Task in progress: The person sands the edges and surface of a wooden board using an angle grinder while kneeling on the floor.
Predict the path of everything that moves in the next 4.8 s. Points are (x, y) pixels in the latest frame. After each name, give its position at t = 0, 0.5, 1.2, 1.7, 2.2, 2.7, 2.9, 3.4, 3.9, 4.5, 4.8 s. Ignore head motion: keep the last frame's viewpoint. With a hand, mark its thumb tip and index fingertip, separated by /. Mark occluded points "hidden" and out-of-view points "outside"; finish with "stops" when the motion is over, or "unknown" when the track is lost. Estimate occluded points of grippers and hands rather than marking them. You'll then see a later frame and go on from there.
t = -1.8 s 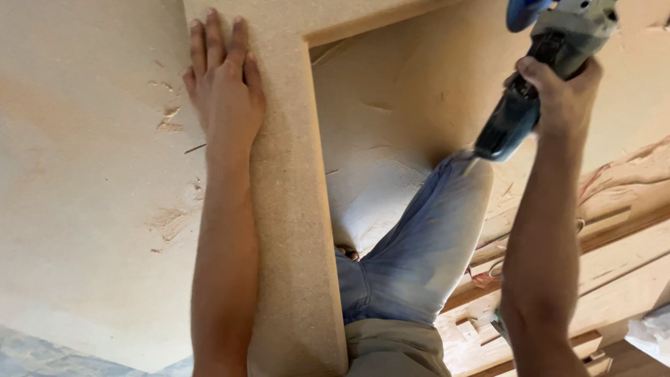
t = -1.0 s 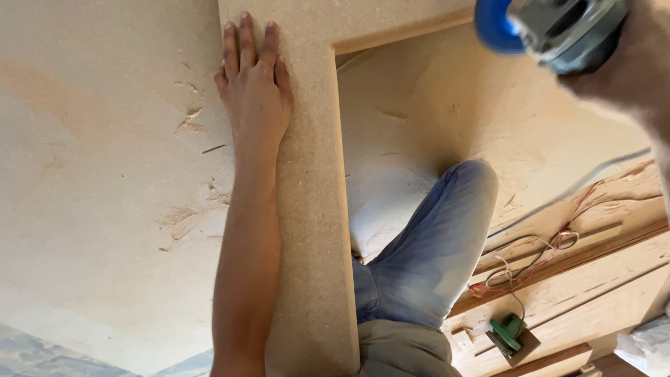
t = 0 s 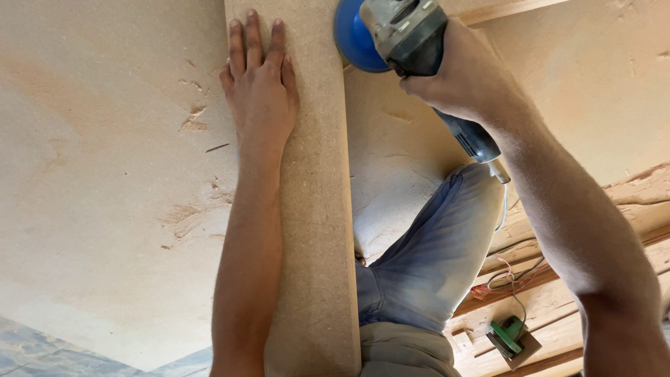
angle grinder with blue disc: (422, 58) (547, 56) (482, 80) (417, 78) (526, 71) (501, 77) (440, 83) (419, 84) (554, 70) (637, 89) (588, 107)
wooden board with rectangular cutout: (320, 120) (315, 118) (316, 123) (318, 122) (316, 119) (313, 117) (311, 119) (311, 121) (311, 120) (308, 136) (295, 140)
left hand: (285, 58)/(278, 23) (283, 59)/(278, 24) (283, 58)/(277, 24) (283, 59)/(276, 24) (283, 58)/(277, 24) (281, 56)/(277, 23) (277, 57)/(271, 23) (276, 56)/(271, 25) (278, 59)/(272, 23) (309, 68)/(285, 22) (259, 35)/(229, 7)
right hand: (408, 86)/(421, 43) (524, 79)/(545, 56) (451, 97)/(477, 62) (400, 91)/(433, 67) (502, 91)/(539, 52) (476, 83)/(513, 59) (425, 91)/(455, 53) (407, 96)/(432, 49) (528, 81)/(559, 53) (608, 102)/(628, 77) (583, 118)/(574, 90)

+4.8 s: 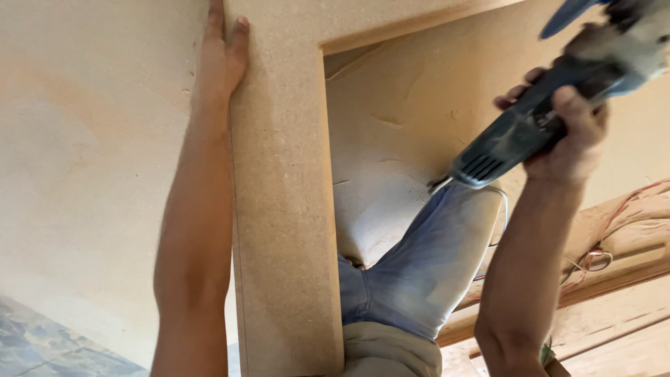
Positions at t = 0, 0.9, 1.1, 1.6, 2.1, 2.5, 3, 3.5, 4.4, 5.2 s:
angle grinder with blue disc: (571, 84) (456, 108) (432, 103) (391, 103) (387, 101) (391, 102) (548, 63) (416, 101) (389, 108) (530, 74)
wooden board with rectangular cutout: (281, 126) (282, 142) (281, 144) (282, 144) (280, 143) (280, 143) (274, 149) stops
left hand: (242, 19)/outside (242, 55)/(229, 45) (248, 47)/(251, 34) (253, 48)/(257, 35) (253, 48)/(257, 34) (252, 48)/(256, 35) (249, 51)/(254, 37) stops
right hand: (564, 95)/(558, 67) (432, 113)/(447, 91) (404, 116)/(426, 89) (375, 112)/(406, 77) (375, 114)/(403, 77) (378, 115)/(407, 79) (520, 77)/(558, 44) (402, 106)/(430, 74) (381, 118)/(404, 78) (502, 81)/(539, 58)

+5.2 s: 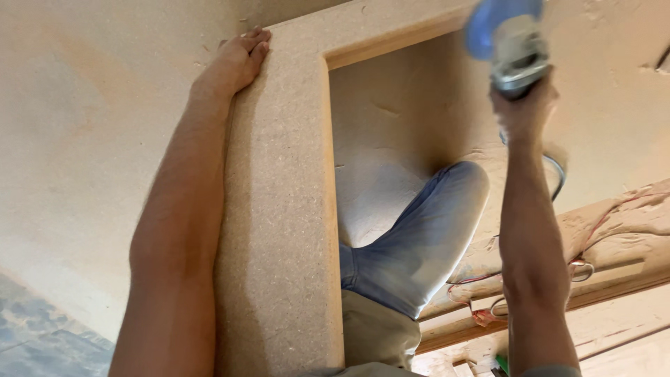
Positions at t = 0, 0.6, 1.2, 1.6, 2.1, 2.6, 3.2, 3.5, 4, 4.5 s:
angle grinder with blue disc: (518, 80) (467, 83) (400, 90) (395, 90) (551, 72) (440, 83) (395, 86) (400, 88) (508, 76) (397, 71)
left hand: (263, 44)/(268, 32) (262, 40)/(267, 27) (263, 40)/(266, 28) (264, 40)/(267, 28) (265, 42)/(269, 28) (262, 39)/(265, 24) (261, 41)/(263, 33) (262, 40)/(262, 34) (260, 36)/(254, 37) unknown
right hand: (494, 85)/(527, 65) (444, 89)/(470, 64) (389, 102)/(411, 66) (389, 103)/(408, 66) (527, 88)/(565, 56) (420, 97)/(448, 71) (385, 97)/(408, 65) (391, 100)/(413, 71) (483, 85)/(511, 62) (379, 85)/(409, 61)

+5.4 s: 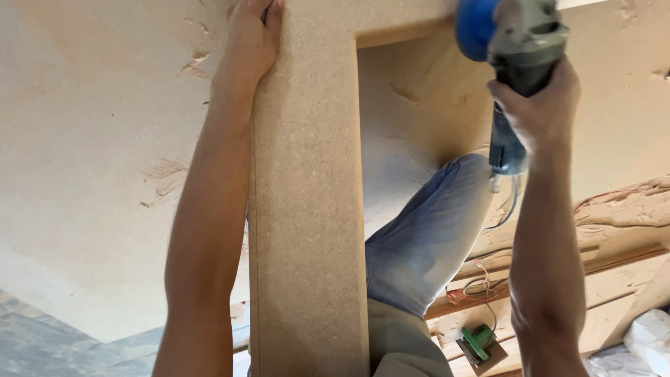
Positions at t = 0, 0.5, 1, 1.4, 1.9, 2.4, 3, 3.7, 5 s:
angle grinder with blue disc: (521, 71) (523, 68) (453, 43) (437, 39) (437, 38) (598, 47) (446, 72) (439, 69) (486, 96)
right hand: (489, 88)/(518, 63) (504, 70)/(510, 55) (439, 71)/(456, 27) (428, 69)/(443, 17) (425, 65)/(442, 14) (566, 61)/(594, 36) (429, 87)/(463, 56) (423, 85)/(456, 55) (469, 100)/(507, 74)

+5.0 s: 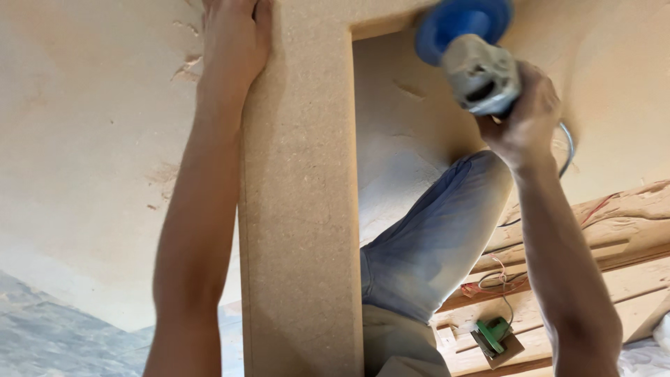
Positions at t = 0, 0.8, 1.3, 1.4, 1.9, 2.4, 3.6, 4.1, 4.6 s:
angle grinder with blue disc: (490, 92) (524, 141) (501, 146) (502, 144) (498, 141) (483, 140) (494, 132) stops
wooden board with rectangular cutout: hidden (317, 106) (327, 114) (327, 115) (328, 105) (325, 103) outside outside outside
right hand: (474, 96)/(513, 68) (546, 147)/(508, 134) (521, 150)/(489, 129) (521, 149)/(490, 129) (520, 145)/(487, 126) (481, 137)/(484, 134) (270, 76)/(262, 60) outside outside

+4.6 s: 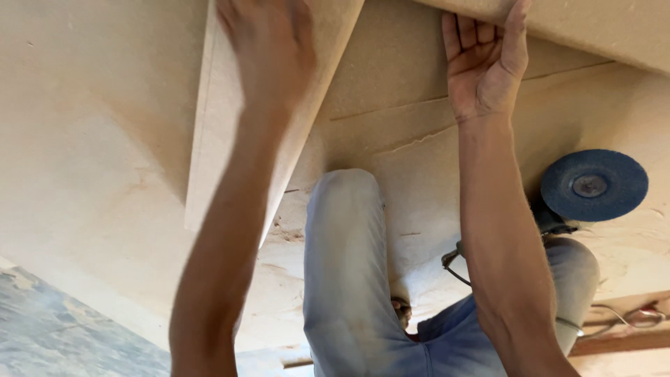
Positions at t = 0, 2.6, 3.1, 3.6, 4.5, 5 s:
angle grinder with blue disc: (555, 218) (555, 218) (555, 218) (555, 218) (555, 218) (542, 238)
wooden board with rectangular cutout: (309, 47) (304, 66) (313, 68) (314, 188) (332, 233) (325, 206)
left hand: (300, 4)/outside (267, 37)/outside (241, 44)/(229, 82) (255, 181)/(230, 199) (299, 239)/(278, 220) (415, 182)/(401, 125)

